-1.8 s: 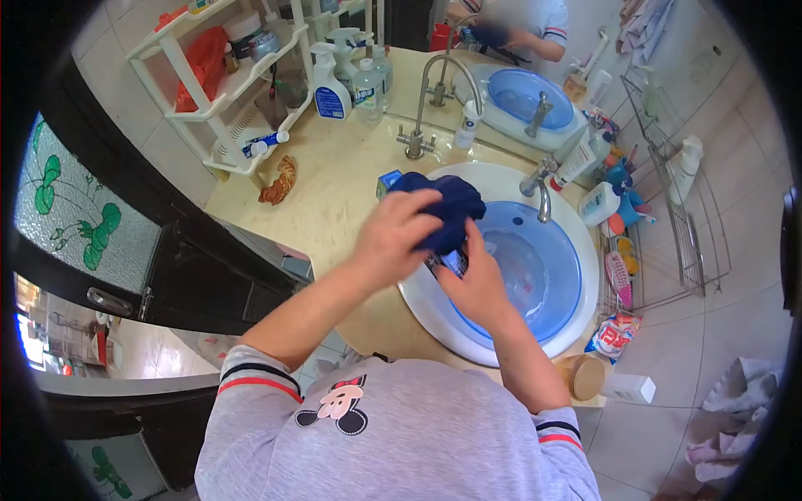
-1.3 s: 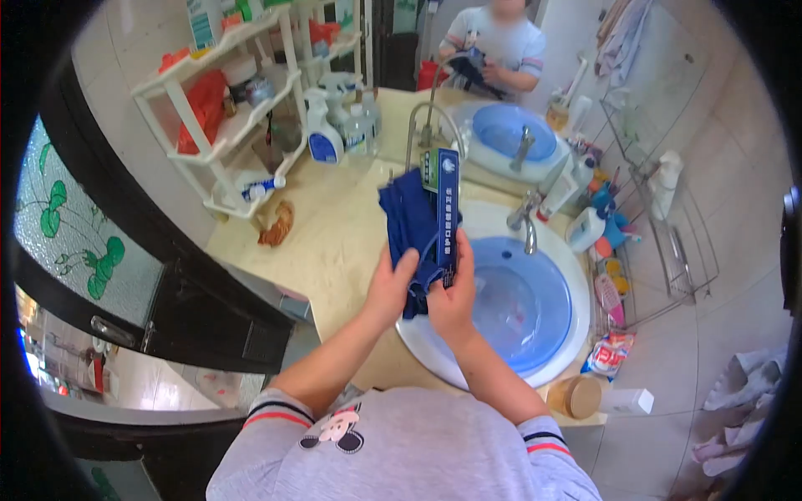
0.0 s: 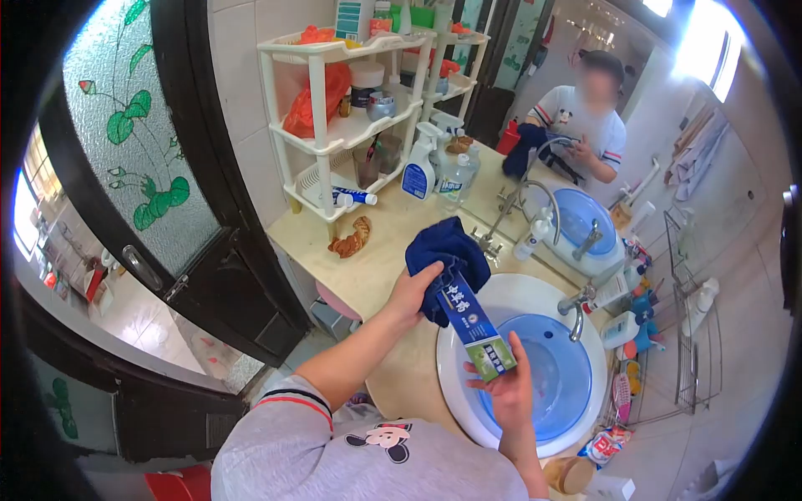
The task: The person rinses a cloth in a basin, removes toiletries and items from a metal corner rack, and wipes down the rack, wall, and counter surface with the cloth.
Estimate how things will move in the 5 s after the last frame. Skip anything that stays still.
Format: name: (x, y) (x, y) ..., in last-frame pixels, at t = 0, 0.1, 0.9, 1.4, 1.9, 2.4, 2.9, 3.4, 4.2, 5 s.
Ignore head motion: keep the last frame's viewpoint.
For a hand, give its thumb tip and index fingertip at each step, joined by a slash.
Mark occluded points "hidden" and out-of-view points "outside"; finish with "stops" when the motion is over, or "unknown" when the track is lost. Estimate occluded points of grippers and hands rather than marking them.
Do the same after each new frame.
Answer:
dark blue cloth: (445, 254) (434, 252) (375, 296) (401, 302) (423, 306) (426, 307) (489, 318) (468, 312) (470, 313) (439, 317)
blue toothpaste box: (471, 321) (473, 317) (363, 128) stops
slim white pump bottle: (700, 304) (700, 304) (700, 304) (700, 304) (709, 292) (678, 301) (584, 321) (485, 330) (506, 307) (480, 299)
left hand: (441, 265)/(446, 261) (436, 259)/(440, 255) (358, 303)/(367, 293) (373, 304)/(385, 293) (403, 319)/(409, 305) (406, 308)/(410, 296) (483, 325)/(490, 307) (466, 301)/(476, 299) (471, 332)/(477, 320) (440, 301)/(446, 301)
right hand: (487, 379)/(508, 335) (479, 370)/(503, 332) (389, 119)/(398, 126) (541, 211)/(558, 198) (700, 293)/(716, 294) (663, 309)/(679, 289) (469, 354)/(473, 327) (477, 349)/(486, 328) (492, 323)/(499, 308) (486, 301)/(493, 285)

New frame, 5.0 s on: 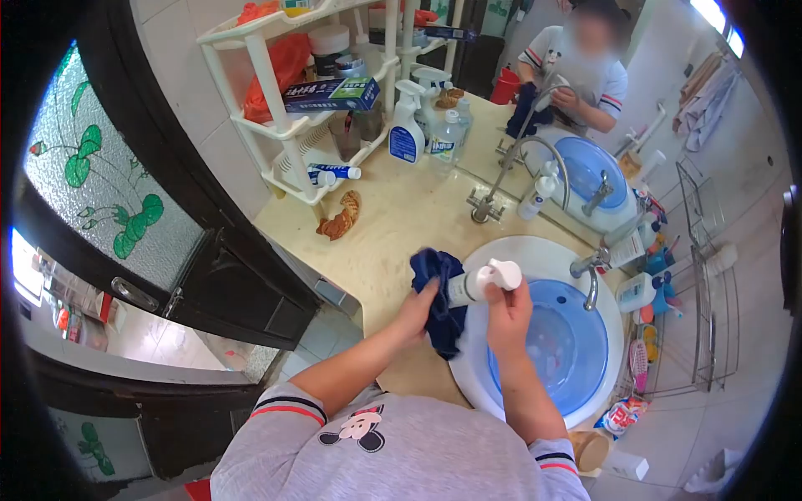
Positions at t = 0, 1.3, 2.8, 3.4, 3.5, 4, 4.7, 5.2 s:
dark blue cloth: (440, 298) (412, 292) (481, 282) (474, 297) (478, 300) (486, 304) (484, 309) (462, 288)
slim white pump bottle: (481, 282) (400, 155) stops
white canister with colorful label: (721, 261) (721, 261) (584, 290) (496, 314) (494, 317) (500, 302) (469, 362) (500, 288)
left hand: (439, 282)/(447, 279) (389, 291)/(404, 286) (468, 294)/(470, 275) (485, 294)/(493, 278) (492, 298)/(501, 283) (500, 313)/(501, 283) (484, 320)/(500, 298) (483, 299)/(488, 275)
right hand: (488, 285)/(494, 265) (471, 232)/(473, 214) (578, 301)/(615, 270) (483, 333)/(507, 294) (481, 332)/(505, 295) (484, 327)/(509, 294) (472, 358)/(458, 331) (489, 311)/(514, 276)

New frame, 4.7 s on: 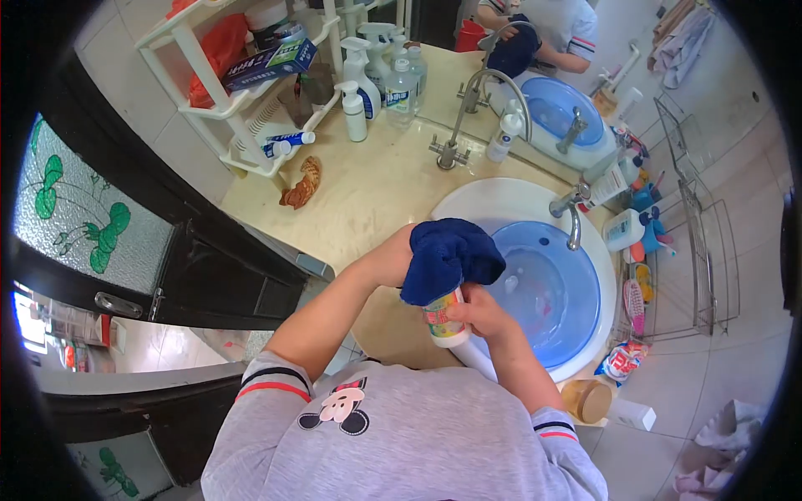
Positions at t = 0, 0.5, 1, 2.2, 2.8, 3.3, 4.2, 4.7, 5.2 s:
dark blue cloth: (449, 256) (424, 236) (414, 222) (390, 255) (424, 270) (418, 262) (389, 259) (388, 263) (383, 263)
white canister with colorful label: (445, 316) (466, 231) (453, 225) (375, 154) stops
clear plastic bag: hidden hidden hidden hidden hidden (718, 193) (428, 183) outside outside
left hand: (449, 267)/(465, 242) (448, 245)/(451, 219) (438, 230)/(436, 197) (393, 266)/(396, 238) (417, 295)/(424, 269) (416, 290)/(422, 271) (392, 281)/(395, 256) (370, 263)/(378, 257) (380, 276)/(378, 260)
right hand: (444, 310)/(429, 283) (454, 257)/(480, 217) (435, 249)/(461, 210) (414, 205)/(433, 173) (715, 228)/(715, 225) (734, 207)/(732, 208) (472, 186)/(468, 185) outside (229, 74)/(221, 42)

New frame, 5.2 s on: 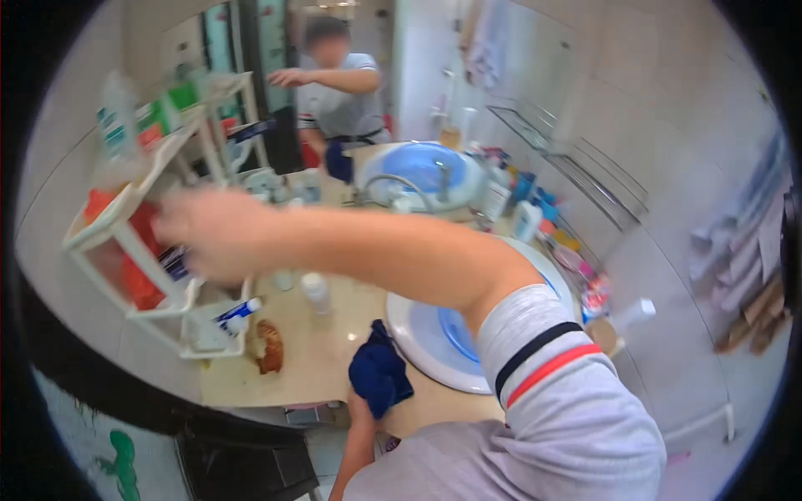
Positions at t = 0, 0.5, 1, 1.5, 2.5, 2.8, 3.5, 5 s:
dark blue cloth: (378, 369) (376, 359) (509, 245) (586, 148) (615, 172) (609, 156) (581, 146) (606, 196)
left hand: (384, 381)/(372, 371) (372, 369)/(363, 353) (505, 244)/(499, 213) (597, 152)/(584, 132) (615, 163)/(611, 155) (609, 159)/(604, 144) (586, 143)/(579, 129) (606, 193)/(602, 183)
right hand: (203, 265)/(178, 234) (568, 331)/(564, 320) (640, 238)/(645, 224) (638, 231)/(636, 208) (633, 240)/(639, 208) (633, 241)/(638, 207) (633, 242)/(639, 208) (627, 233)/(641, 209)

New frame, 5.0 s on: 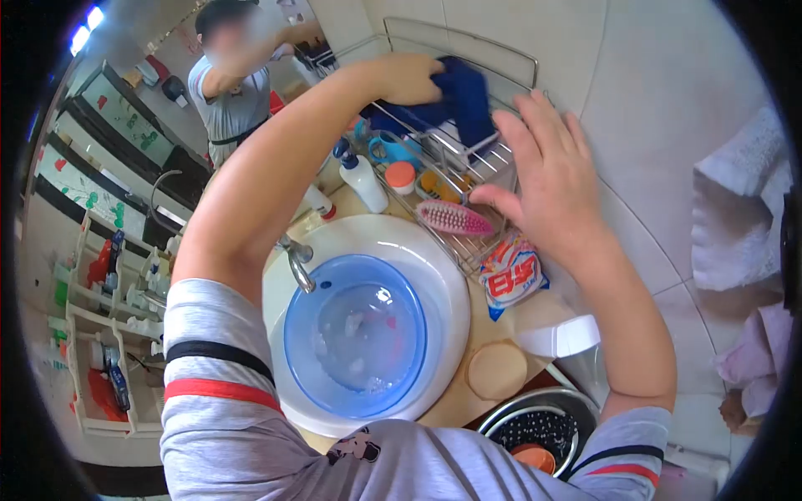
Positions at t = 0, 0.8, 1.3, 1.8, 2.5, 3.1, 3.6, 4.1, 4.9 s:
dark blue cloth: (449, 100) (436, 92) (314, 87) (171, 379) (194, 435) (210, 425) (212, 409) (224, 422) (233, 429)
white soap bottle with blue pump: (363, 180) (363, 180) (363, 180) (358, 190) (289, 169) (245, 249) stops
blue mug with toothbrushes: (399, 148) (399, 148) (399, 148) (399, 148) (399, 148) (399, 148) (397, 142) (245, 199) (230, 301)
left hand: (437, 99)/(435, 77) (406, 102)/(406, 81) (229, 33)/(286, 4) (113, 377)/(122, 341) (169, 446)/(169, 424) (190, 431)/(189, 407) (197, 429)/(197, 399) (214, 442)/(223, 419) (224, 449)/(228, 421)
right hand: (487, 190)/(505, 117) (487, 189)/(511, 108) (493, 184)/(509, 108) (295, 214)/(301, 176) (202, 171)/(196, 157) (210, 241)/(211, 226) (380, 149)/(384, 144) (238, 244)/(236, 234) (305, 217)/(303, 203)

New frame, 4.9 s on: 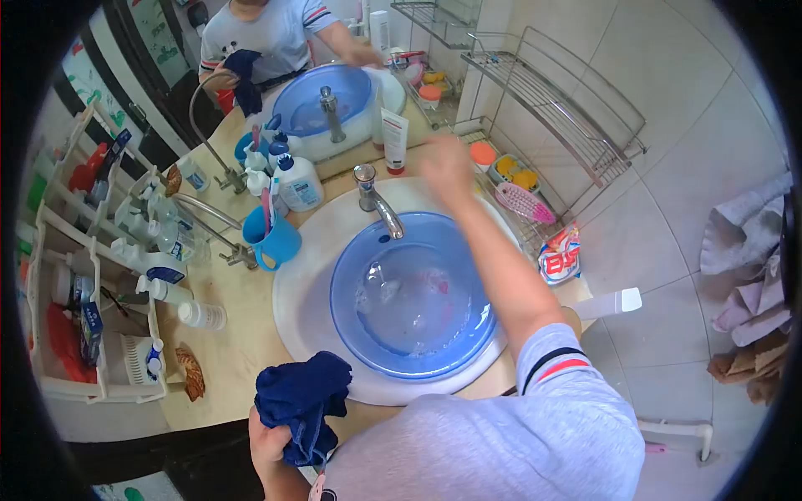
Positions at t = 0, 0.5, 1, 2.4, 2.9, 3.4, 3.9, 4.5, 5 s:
dark blue cloth: (302, 398) (322, 381) (309, 382) (321, 389) (324, 388) (331, 379) (332, 375) (338, 372) (327, 405)
small jar with orange lid: (481, 155) (476, 152) (474, 135) (282, 294) stops
pink scrub brush: (524, 203) hidden hidden (515, 190) (513, 171) (516, 174) (506, 171) (508, 166) (501, 151)
pale blue soap dish with yellow soap: (514, 174) (514, 174) (514, 174) (514, 174) (514, 174) (514, 174) (498, 177) (498, 174) (475, 162)
left hand: (291, 429)/(289, 387) (312, 409)/(317, 372) (299, 404)/(306, 371) (307, 413)/(302, 365) (310, 412)/(307, 367) (315, 405)/(316, 361) (316, 398)/(320, 360) (324, 394)/(329, 358) (309, 431)/(319, 390)
right hand: (423, 161)/(423, 147) (471, 163)/(479, 135) (461, 139)/(478, 117) (520, 202)/(530, 196) (529, 173)/(536, 182) (540, 180)/(530, 189) (518, 180)/(517, 188) (527, 174)/(522, 179) (522, 158)/(513, 164)

